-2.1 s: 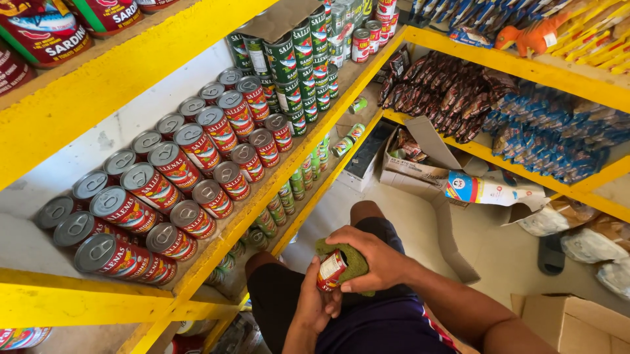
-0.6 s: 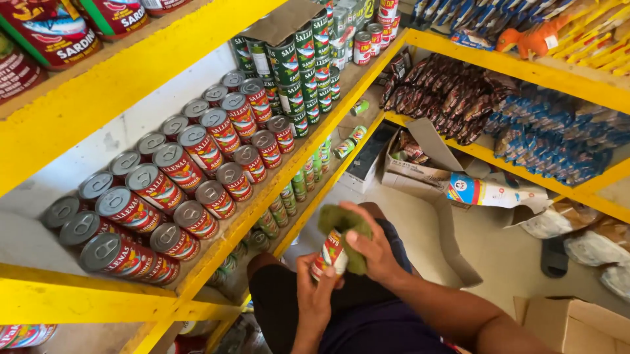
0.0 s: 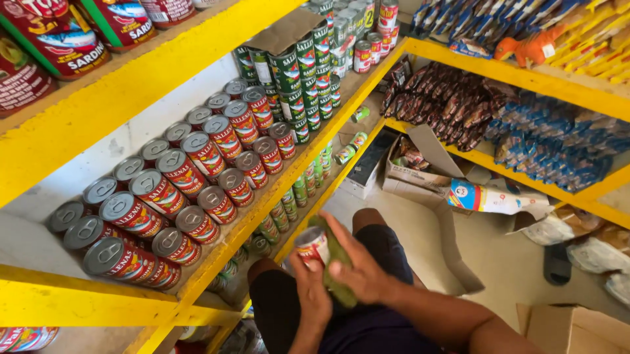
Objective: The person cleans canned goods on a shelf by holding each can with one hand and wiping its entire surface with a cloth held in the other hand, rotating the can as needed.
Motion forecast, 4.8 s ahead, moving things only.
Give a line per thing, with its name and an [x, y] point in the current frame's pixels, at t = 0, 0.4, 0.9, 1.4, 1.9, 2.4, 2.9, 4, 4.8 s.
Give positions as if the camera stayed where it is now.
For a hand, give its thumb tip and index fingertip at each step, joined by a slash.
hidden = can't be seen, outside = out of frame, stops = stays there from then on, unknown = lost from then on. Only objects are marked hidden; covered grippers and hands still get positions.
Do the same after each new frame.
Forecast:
red sardine can: [314, 252] [307, 259] [305, 263] [319, 258] [315, 268] [314, 270] [318, 279] [322, 279] [324, 277]
olive green cloth: [338, 264] [328, 291] [329, 290] [348, 278] [339, 262] [335, 258] [338, 279] [339, 279] [341, 273]
left hand: [312, 261]/[308, 241] [292, 269]/[296, 244] [290, 272]/[296, 251] [306, 268]/[286, 245] [306, 264]/[304, 256] [296, 268]/[304, 258] [296, 266]/[320, 264] [301, 266]/[322, 262] [305, 266]/[328, 270]
right hand: [332, 270]/[330, 215] [328, 303]/[330, 231] [327, 300]/[322, 237] [334, 284]/[320, 242] [330, 291]/[326, 232] [339, 273]/[322, 239] [329, 315]/[323, 256] [332, 305]/[324, 255] [333, 301]/[326, 257]

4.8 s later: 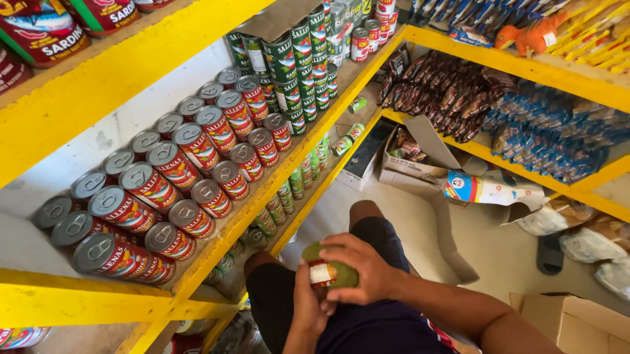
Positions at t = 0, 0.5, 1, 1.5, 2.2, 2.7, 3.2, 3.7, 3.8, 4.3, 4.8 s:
red sardine can: [321, 272] [329, 267] [331, 273] [326, 274] [324, 271] [329, 273] [328, 273] [322, 271] [321, 271] [315, 260] [313, 264]
olive green cloth: [339, 269] [344, 249] [346, 257] [344, 262] [344, 257] [343, 255] [342, 255] [337, 252] [336, 251] [329, 240] [316, 245]
left hand: [302, 262]/[325, 266] [319, 270]/[319, 256] [310, 266]/[329, 268] [303, 265]/[328, 270] [316, 276]/[314, 265] [336, 284]/[313, 265] [330, 284]/[312, 265] [324, 277]/[306, 262] [322, 276]/[306, 261] [304, 267]/[308, 249] [307, 271]/[304, 255]
right hand: [331, 298]/[324, 254] [346, 260]/[332, 235] [339, 279]/[329, 245] [341, 289]/[327, 247] [338, 276]/[325, 242] [342, 252]/[323, 241] [344, 259]/[324, 240] [330, 254]/[317, 238] [331, 250]/[318, 239] [324, 258]/[323, 217] [318, 246]/[311, 211]

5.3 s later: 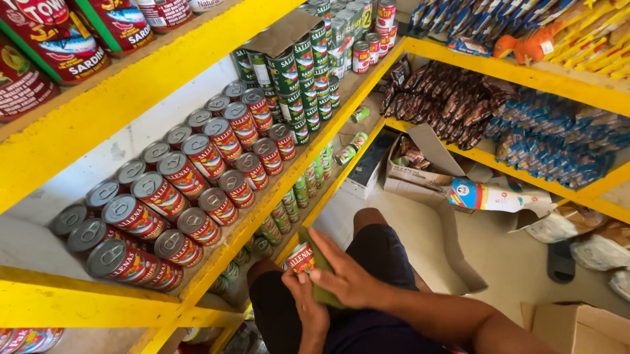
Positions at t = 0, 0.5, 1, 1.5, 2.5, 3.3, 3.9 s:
red sardine can: [303, 264] [301, 270] [325, 281] [305, 270] [327, 278] [314, 274] [320, 274]
olive green cloth: [321, 270] [321, 288] [321, 249] [326, 286] [325, 253] [335, 269] [343, 262]
left hand: [299, 275]/[299, 261] [288, 277]/[292, 263] [313, 283]/[312, 264] [296, 279]/[302, 265] [331, 277]/[307, 249] [308, 274]/[307, 259] [327, 281]/[308, 265]
right hand: [315, 274]/[314, 232] [319, 298]/[321, 250] [322, 249]/[316, 221] [320, 305]/[320, 250] [329, 232]/[319, 226] [331, 300]/[325, 245] [338, 266]/[326, 243]

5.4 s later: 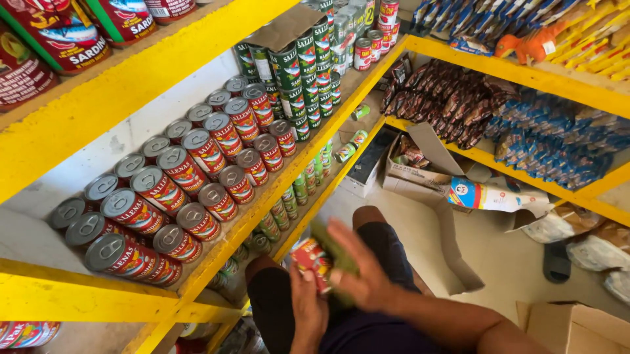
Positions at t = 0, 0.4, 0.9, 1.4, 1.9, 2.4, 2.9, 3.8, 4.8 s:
red sardine can: [313, 265] [321, 273] [308, 266] [302, 272] [324, 287] [319, 268] [328, 275] [316, 274] [303, 272]
olive green cloth: [337, 257] [324, 250] [327, 278] [324, 293] [338, 269] [336, 256] [347, 271] [327, 264] [327, 291]
left hand: [305, 271]/[303, 249] [321, 280]/[310, 254] [305, 279]/[297, 256] [293, 280]/[289, 258] [308, 273]/[335, 278] [323, 275]/[314, 263] [312, 271]/[335, 280] [310, 273]/[313, 264] [287, 270]/[298, 259]
right hand: [335, 278]/[331, 234] [325, 250]/[320, 216] [322, 282]/[324, 237] [320, 295]/[325, 247] [331, 281]/[306, 247] [328, 263]/[319, 233] [334, 279]/[325, 247] [322, 254]/[317, 223] [321, 306]/[322, 255]

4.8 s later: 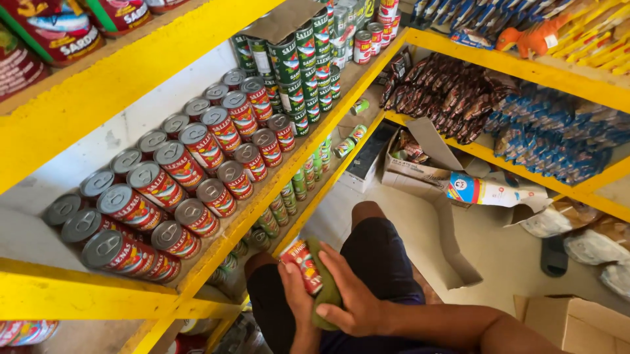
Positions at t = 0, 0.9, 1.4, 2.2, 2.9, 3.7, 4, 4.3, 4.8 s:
red sardine can: [303, 267] [331, 269] [328, 268] [330, 268] [335, 268] [317, 264] [326, 278] [298, 270] [315, 273]
olive green cloth: [327, 287] [349, 253] [346, 259] [347, 257] [350, 251] [333, 263] [331, 255] [317, 275] [337, 237]
left hand: [287, 265]/[298, 255] [312, 270]/[331, 262] [325, 274]/[315, 266] [329, 277]/[317, 265] [338, 278]/[326, 267] [315, 272]/[312, 255] [306, 271]/[324, 259] [288, 275]/[295, 258] [311, 282]/[317, 259]
right hand: [321, 302]/[322, 251] [341, 282]/[335, 237] [341, 272]/[332, 238] [339, 263]/[327, 240] [346, 260]/[332, 235] [326, 272]/[329, 227] [324, 266]/[314, 231] [318, 307]/[317, 257] [344, 214]/[320, 207]

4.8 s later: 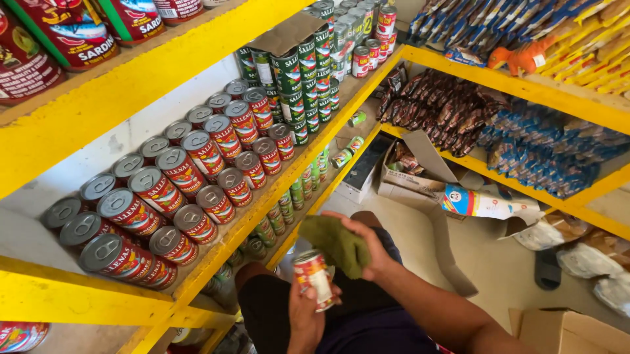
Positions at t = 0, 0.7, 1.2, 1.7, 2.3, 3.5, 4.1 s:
red sardine can: [314, 280] [317, 281] [310, 281] [300, 291] [286, 270] [290, 277] [336, 217]
olive green cloth: [337, 244] [329, 249] [324, 246] [331, 260] [337, 227] [330, 261] [369, 227]
left hand: [310, 289]/[316, 267] [302, 284]/[320, 265] [297, 282]/[312, 258] [285, 301]/[303, 275] [270, 275]/[286, 247] [272, 280]/[291, 256] [331, 213]/[340, 212]
right hand: [343, 221]/[320, 214] [339, 248]/[334, 233] [334, 249]/[321, 233] [345, 237]/[333, 235] [360, 212]/[354, 194] [351, 266]/[333, 239] [391, 220]/[388, 211]

